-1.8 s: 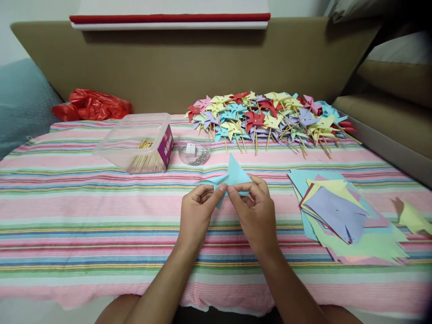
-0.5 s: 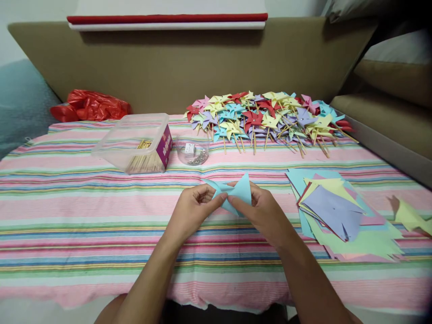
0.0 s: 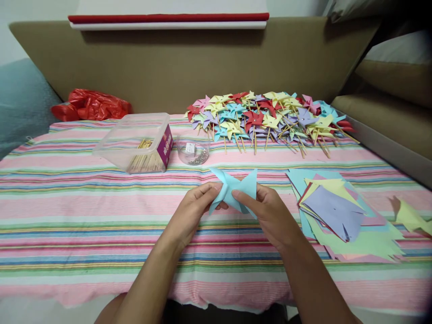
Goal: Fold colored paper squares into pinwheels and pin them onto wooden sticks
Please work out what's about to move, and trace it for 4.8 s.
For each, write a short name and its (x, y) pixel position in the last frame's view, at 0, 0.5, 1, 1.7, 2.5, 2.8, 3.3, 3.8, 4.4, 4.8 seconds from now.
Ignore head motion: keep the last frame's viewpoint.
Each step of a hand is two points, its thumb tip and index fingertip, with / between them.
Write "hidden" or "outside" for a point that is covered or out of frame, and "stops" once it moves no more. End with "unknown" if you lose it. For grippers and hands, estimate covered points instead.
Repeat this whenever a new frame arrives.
light blue paper pinwheel: (233, 190) (233, 180) (207, 178) (221, 180) (225, 181) (213, 181) (137, 165) (116, 170) (124, 169) (134, 167)
left hand: (223, 184)/(228, 198) (235, 187)/(234, 185) (206, 175)/(205, 177) (221, 182)/(220, 187) (223, 183)/(219, 194) (214, 184)/(214, 194) (130, 167)/(134, 166) (109, 169)/(116, 166) (118, 170)/(119, 166) (129, 168)/(130, 165)
right hand: (233, 190)/(232, 192) (236, 182)/(231, 183) (235, 188)/(243, 162) (229, 185)/(229, 189) (228, 187)/(230, 190) (222, 196)/(224, 195) (221, 137)/(228, 159) (197, 152)/(200, 149) (196, 152)/(199, 147) (203, 141)/(205, 143)

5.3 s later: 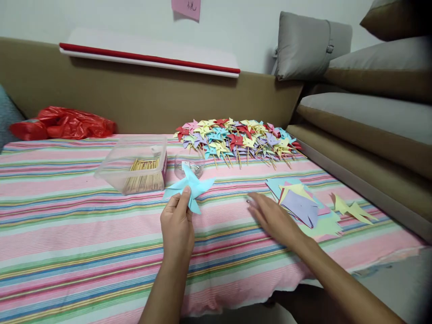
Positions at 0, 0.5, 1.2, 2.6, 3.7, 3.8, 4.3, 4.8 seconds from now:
light blue paper pinwheel: (190, 186) (211, 189) (233, 194) (238, 194) (243, 196) (243, 196) (237, 200) (223, 188)
small metal pin: (248, 197) (244, 199) (237, 202) hidden hidden hidden hidden hidden
left hand: (191, 188)/(188, 192) (211, 191)/(209, 199) (234, 199)/(229, 211) (237, 202)/(238, 207) (239, 205)/(239, 203) (239, 204)/(238, 202) (236, 203)/(237, 202) (214, 189)/(217, 190)
right hand: (252, 207)/(246, 198) (256, 208)/(249, 205) (242, 203)/(239, 205) (242, 200)/(241, 201) (244, 199)/(240, 196) (244, 199)/(240, 196) (239, 202)/(238, 205) (224, 189)/(220, 188)

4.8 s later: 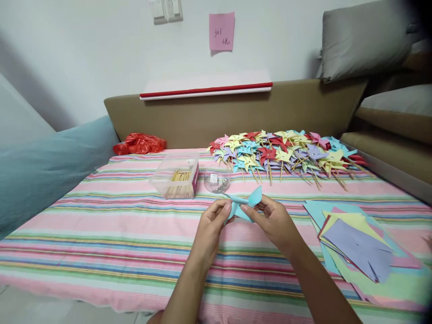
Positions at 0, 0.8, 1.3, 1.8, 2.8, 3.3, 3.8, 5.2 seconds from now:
light blue paper pinwheel: (242, 204) (256, 206) (254, 203) (252, 204) (262, 198) (276, 195) (277, 208) (263, 233)
left hand: (231, 204)/(235, 206) (244, 207)/(248, 206) (248, 211)/(248, 198) (246, 208)/(247, 204) (183, 161)/(183, 164) (190, 176)/(182, 176) unknown
right hand: (242, 206)/(240, 203) (256, 209)/(253, 205) (255, 205)/(251, 200) (254, 206)/(249, 202) (263, 198)/(259, 193) (276, 194)/(273, 194) (279, 205)/(274, 202) (268, 230)/(267, 229)

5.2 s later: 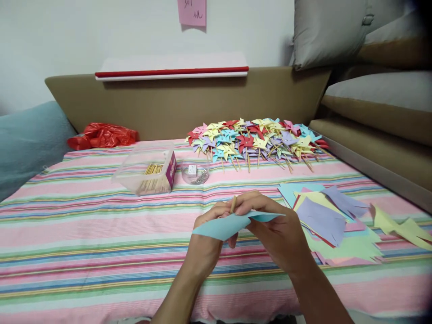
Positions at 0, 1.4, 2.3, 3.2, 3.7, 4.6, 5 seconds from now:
light blue paper pinwheel: (234, 222) (241, 205) (215, 182) hidden hidden hidden hidden
wooden stick: (234, 205) hidden (221, 208) hidden hidden hidden hidden
purple paper square: (345, 202) (345, 202) (345, 202) (345, 202) (345, 202) (377, 180) (322, 208)
left hand: (234, 214)/(234, 227) (236, 222)/(239, 232) (214, 200)/(207, 194) (230, 214)/(233, 219) (249, 220)/(247, 225) (253, 224)/(252, 227) (254, 227)/(253, 229)
right hand: (239, 219)/(237, 218) (243, 203)/(247, 195) (223, 211)/(223, 231) (269, 181)/(281, 178) (281, 192)/(293, 194) (403, 175)/(385, 177) (331, 203)/(337, 196)

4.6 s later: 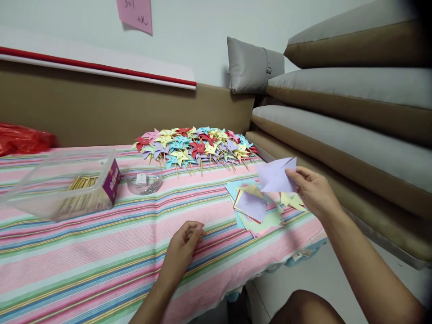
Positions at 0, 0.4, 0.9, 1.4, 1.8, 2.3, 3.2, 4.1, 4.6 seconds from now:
purple paper square: (277, 176) (254, 201) (256, 202) (252, 204) (247, 206) (258, 203) stops
yellow paper scraps: (292, 201) (292, 201) (292, 201) (292, 201) (292, 201) (289, 197) (317, 170) (288, 186) (290, 188)
left hand: (203, 225)/(204, 228) (204, 227)/(205, 230) (204, 227)/(206, 230) (205, 228)/(207, 231) (207, 229)/(208, 232) (264, 217)/(258, 203) (266, 210)/(261, 196) (272, 209)/(264, 196) (270, 220)/(262, 205)
right hand: (284, 171)/(279, 174) (257, 195)/(261, 190) (264, 194)/(264, 197) (256, 208)/(260, 204) (239, 210)/(237, 194) (283, 200)/(282, 185) (322, 180)/(321, 168) (290, 191)/(287, 181) (289, 195)/(288, 183)

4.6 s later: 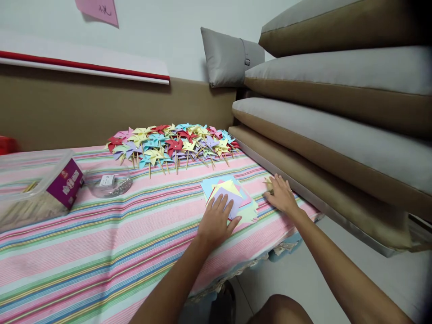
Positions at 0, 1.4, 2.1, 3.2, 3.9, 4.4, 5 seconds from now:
purple paper square: (229, 201) (224, 201) (224, 201) (245, 187) (268, 185) (265, 186) (137, 206)
yellow paper scraps: (269, 184) (278, 188) stops
left hand: (239, 219)/(234, 203) (222, 230)/(216, 210) (223, 229)/(216, 210) (222, 213)/(216, 204) (234, 205)/(238, 198) (218, 193)/(218, 183) (135, 209)/(143, 203)
right hand: (266, 191)/(266, 179) (222, 208)/(222, 198) (221, 210)/(223, 199) (250, 187)/(247, 190) (270, 185)/(268, 186) (269, 187)/(267, 188) (140, 203)/(136, 204)

